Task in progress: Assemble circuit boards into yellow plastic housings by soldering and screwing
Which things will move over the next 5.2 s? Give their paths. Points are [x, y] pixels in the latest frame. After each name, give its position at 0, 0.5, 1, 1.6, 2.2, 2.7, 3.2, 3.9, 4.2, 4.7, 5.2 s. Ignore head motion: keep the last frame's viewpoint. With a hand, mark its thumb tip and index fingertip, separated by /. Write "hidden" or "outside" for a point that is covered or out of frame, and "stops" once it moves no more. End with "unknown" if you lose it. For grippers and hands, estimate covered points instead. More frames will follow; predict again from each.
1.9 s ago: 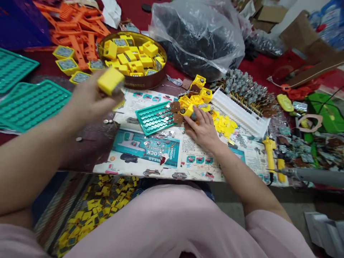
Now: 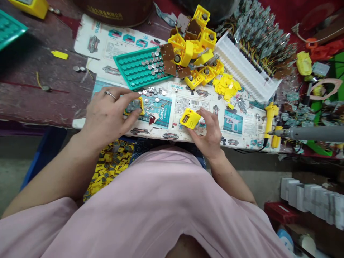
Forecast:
yellow housing with circuit board: [190, 119] [179, 118] [179, 121] [185, 124] [184, 126] [186, 124] [187, 123] [186, 123] [185, 124] [187, 122] [190, 115]
left hand: [139, 108]/[139, 95] [180, 120]/[183, 117] [180, 131]/[180, 107] [181, 122]/[186, 116] [180, 127]/[183, 122] [160, 123]/[168, 110] [164, 126]/[172, 123] [166, 127]/[175, 125] stops
right hand: [189, 128]/[198, 109] [182, 135]/[173, 132] [182, 133]/[186, 114] [195, 116]/[184, 118] [191, 127]/[186, 120] [188, 125]/[188, 116] [189, 123]/[189, 117] [189, 122]/[188, 118] [188, 122]/[187, 118] [189, 122]/[190, 115] [192, 127]/[191, 119]

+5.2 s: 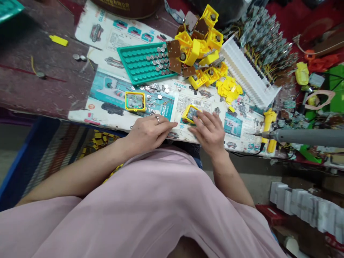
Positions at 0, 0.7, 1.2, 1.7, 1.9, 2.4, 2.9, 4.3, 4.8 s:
yellow housing with circuit board: [191, 115] [210, 106] [207, 109] [210, 119] [200, 121] [195, 119] [195, 118] hidden hidden
yellow housing with circuit board: [135, 101] [135, 101] [135, 101] [135, 101] [135, 101] [131, 94] [154, 102] [186, 112] [175, 104]
left hand: [169, 128]/[176, 124] [172, 127]/[178, 124] [179, 123]/[187, 120] [178, 102]/[178, 102] [170, 99]/[174, 97] [136, 100]/[136, 81] [145, 92]/[159, 96] [166, 111]/[179, 109] [151, 126]/[159, 116]
right hand: [193, 127]/[192, 118] [220, 105]/[204, 106] [218, 110]/[210, 106] [206, 127]/[218, 112] [197, 129]/[209, 114] [191, 126]/[199, 115] [192, 125]/[198, 114] [188, 124]/[196, 102] [169, 113]/[174, 95]

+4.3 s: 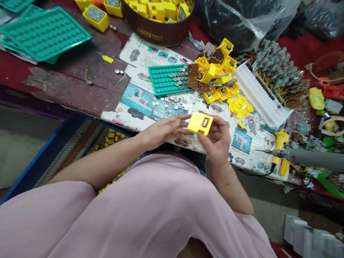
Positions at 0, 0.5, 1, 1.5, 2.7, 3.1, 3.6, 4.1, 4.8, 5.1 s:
yellow housing with circuit board: [199, 123] [189, 114] [205, 109] [193, 109] [230, 120] [224, 140] hidden hidden hidden hidden
yellow housing with circuit board: [96, 17] [96, 17] [96, 17] [96, 17] [96, 17] [96, 17] [99, 20] [102, 23] [164, 91] [181, 115]
left hand: [183, 120]/[193, 120] [165, 132]/[173, 124] [169, 127]/[175, 124] [175, 131]/[180, 129] [186, 107]/[186, 112] [185, 110]/[186, 110] [109, 16]/[101, 8] [106, 23]/[101, 17] [156, 86]/[172, 91] [177, 106]/[186, 107]
right hand: [200, 133]/[208, 115] [182, 122]/[189, 107] [199, 116]/[202, 102] [192, 113]/[194, 104] [240, 118]/[227, 110] [211, 139]/[222, 126] [197, 131]/[202, 120] [195, 128]/[200, 119] [198, 128]/[206, 118] [200, 127]/[199, 110]

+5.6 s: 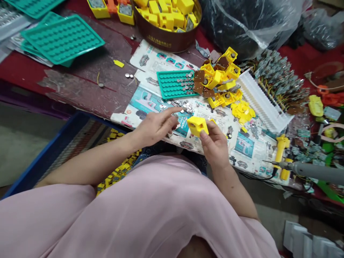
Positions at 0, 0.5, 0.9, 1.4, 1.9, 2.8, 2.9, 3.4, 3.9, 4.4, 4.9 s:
yellow housing with circuit board: [197, 126] [197, 118] [209, 116] [213, 116] [194, 129] stops
yellow housing with circuit board: [126, 13] [126, 13] [126, 13] [126, 13] [126, 13] outside outside [181, 117] [187, 129] [157, 121] [151, 117]
left hand: [178, 119]/[183, 111] [172, 131]/[176, 129] [180, 133]/[187, 130] [181, 126]/[186, 118] [135, 54]/[139, 56] outside outside [176, 109]/[190, 116] [185, 129]/[190, 126] [159, 128]/[160, 106] [155, 125]/[155, 112]
right hand: [201, 132]/[198, 123] [192, 127]/[196, 118] [222, 112]/[214, 105] [223, 117]/[217, 108] [192, 136]/[194, 124] [206, 131]/[212, 118] [207, 132]/[213, 120] [202, 136]/[201, 125] [200, 137]/[201, 123] [199, 138]/[197, 130] [193, 139]/[189, 133]

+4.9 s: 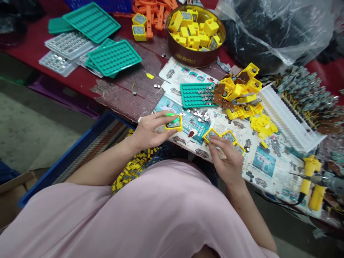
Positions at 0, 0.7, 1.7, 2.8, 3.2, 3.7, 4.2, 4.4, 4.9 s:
yellow housing with circuit board: [173, 123] [179, 124] [198, 136] [183, 135] [182, 134] [190, 134] [186, 132] stops
yellow soldering gun: [310, 170] [310, 170] [310, 170] [310, 170] [310, 170] [309, 171] [306, 174] [274, 150] [293, 162]
left hand: [177, 130]/[178, 119] [181, 135]/[181, 110] [199, 147]/[208, 123] [179, 138]/[197, 135] [191, 140]/[192, 124] [201, 142]/[206, 134] [323, 212]/[312, 179] [305, 146]/[290, 148] [301, 161]/[295, 165]
right hand: [211, 147]/[207, 141] [205, 148]/[201, 142] [203, 148]/[205, 133] outside [296, 179]/[300, 186] unknown

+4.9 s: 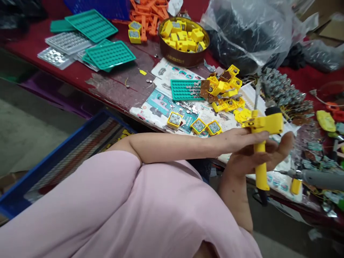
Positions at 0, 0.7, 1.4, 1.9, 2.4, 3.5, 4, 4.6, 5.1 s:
yellow housing with circuit board: [174, 120] [175, 119] [172, 122] [173, 121] [176, 118] [172, 113] [167, 118] [171, 115] [173, 116]
yellow soldering gun: [261, 136] [248, 136] [234, 135] [227, 134] [210, 138] [235, 137] [225, 134] [210, 133] [210, 134]
left hand: [266, 134]/[267, 142] [177, 126]/[176, 105] [172, 134]/[174, 112] [171, 128]/[174, 113] [176, 127]/[178, 108] [170, 121]/[172, 105] [163, 121]/[175, 110] [173, 120]/[173, 106] [176, 121]/[175, 106]

